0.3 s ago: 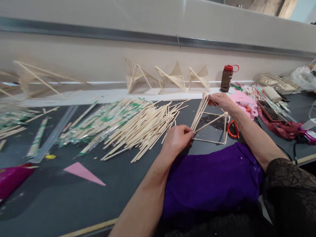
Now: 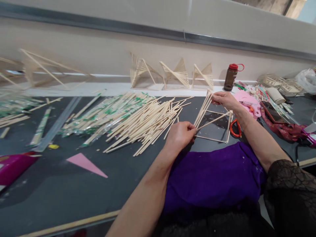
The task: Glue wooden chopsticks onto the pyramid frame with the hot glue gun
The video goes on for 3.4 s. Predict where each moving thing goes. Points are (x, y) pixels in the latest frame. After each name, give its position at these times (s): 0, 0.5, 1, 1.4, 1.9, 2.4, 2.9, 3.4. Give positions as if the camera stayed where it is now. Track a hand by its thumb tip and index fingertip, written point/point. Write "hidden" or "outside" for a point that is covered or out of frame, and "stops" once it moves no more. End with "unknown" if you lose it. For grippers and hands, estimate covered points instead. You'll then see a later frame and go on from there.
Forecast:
right hand: (210, 96)/(210, 99) (211, 92)/(212, 98) (210, 99)/(212, 102) (210, 99)/(212, 102) (210, 99)/(211, 102) (210, 99)/(211, 101) (209, 99)/(211, 102) (215, 103)/(214, 101)

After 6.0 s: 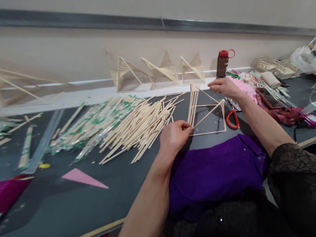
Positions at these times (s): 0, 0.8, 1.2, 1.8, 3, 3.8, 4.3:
single wooden chopstick: hidden (197, 107) (201, 102) (212, 78) (203, 51) (190, 46) (162, 108)
right hand: (211, 89)/(207, 89) (196, 85)/(199, 90) (202, 78)/(202, 82) (220, 55)/(217, 65) (238, 40)/(235, 51) (234, 68)/(230, 71) (249, 68)/(248, 68)

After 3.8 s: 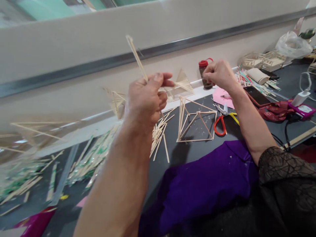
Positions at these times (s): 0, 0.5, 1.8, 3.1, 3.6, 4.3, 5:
single wooden chopstick: (146, 77) (143, 134) (158, 137) (160, 135) (162, 137) (160, 135) (147, 100)
left hand: (162, 72)/(170, 77) (156, 124)/(161, 124) (169, 129)/(172, 129) (171, 131)/(174, 132) (175, 131)/(180, 133) (173, 129)/(179, 132) (170, 92)/(173, 98)
right hand: (207, 78)/(204, 81) (227, 70)/(227, 70) unknown

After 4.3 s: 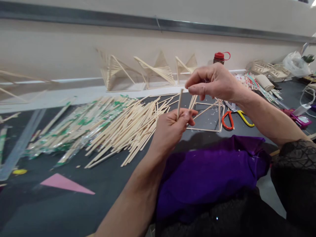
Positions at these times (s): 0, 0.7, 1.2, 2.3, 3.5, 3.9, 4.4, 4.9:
chopstick pyramid frame: (204, 113) (204, 113) (204, 113) (204, 113) (204, 113) (204, 113) (204, 113) (200, 107)
single wooden chopstick: (178, 114) (184, 71) (172, 53) (166, 103) (167, 116) (173, 117) (172, 118) (182, 117)
left hand: (194, 111)/(196, 115) (204, 70)/(211, 76) (203, 49)/(200, 55) (189, 101)/(183, 104) (185, 115)/(181, 117) (189, 118)/(185, 120) (189, 120)/(184, 119) (188, 121)/(186, 121)
right hand: (188, 89)/(186, 92) (227, 59)/(224, 65) (209, 95)/(210, 93) unknown

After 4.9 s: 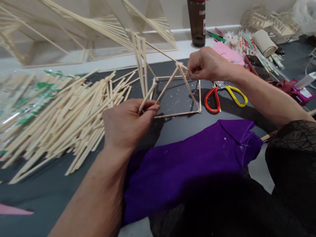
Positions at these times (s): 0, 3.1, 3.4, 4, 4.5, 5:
chopstick pyramid frame: (170, 84) (169, 89) (176, 90) (170, 89) (176, 93) (167, 93)
single wooden chopstick: (145, 101) (127, 101) (148, 100) (151, 103) (145, 100) (113, 99)
left hand: (155, 106)/(155, 105) (143, 105)/(146, 107) (153, 107)/(158, 111) (154, 111)/(160, 113) (159, 108)/(158, 104) (134, 88)/(153, 100)
right hand: (194, 77)/(188, 80) outside (202, 81)/(200, 79) (196, 80)/(192, 82) (201, 78)/(196, 79) (140, 46)/(118, 20)

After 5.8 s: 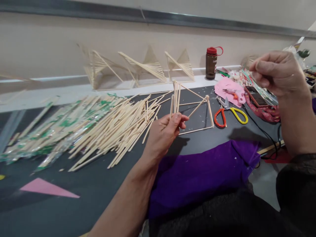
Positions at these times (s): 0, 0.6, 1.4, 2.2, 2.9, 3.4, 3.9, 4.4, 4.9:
single wooden chopstick: (171, 113) (171, 116) (193, 122) (192, 126) (183, 160) (175, 133) (179, 142) (196, 160) (198, 165)
purple cloth: (202, 178) (202, 178) (195, 182) (204, 180) (209, 167) (195, 165) (199, 167) (200, 163) (197, 165)
left hand: (183, 113)/(188, 119) (182, 118)/(186, 121) (194, 124)/(194, 129) (193, 125)/(192, 131) (181, 162)/(183, 159) (174, 134)/(170, 139) (177, 144)/(178, 134) (196, 160)/(195, 152) (195, 164)/(195, 161)
right hand: (255, 63)/(253, 68) (214, 105)/(206, 97) (237, 190)/(244, 179) (247, 138)/(243, 139) (243, 129)/(244, 128) (242, 129)/(241, 129) (241, 128)/(239, 129) (225, 81)/(212, 85) (193, 138)/(191, 136)

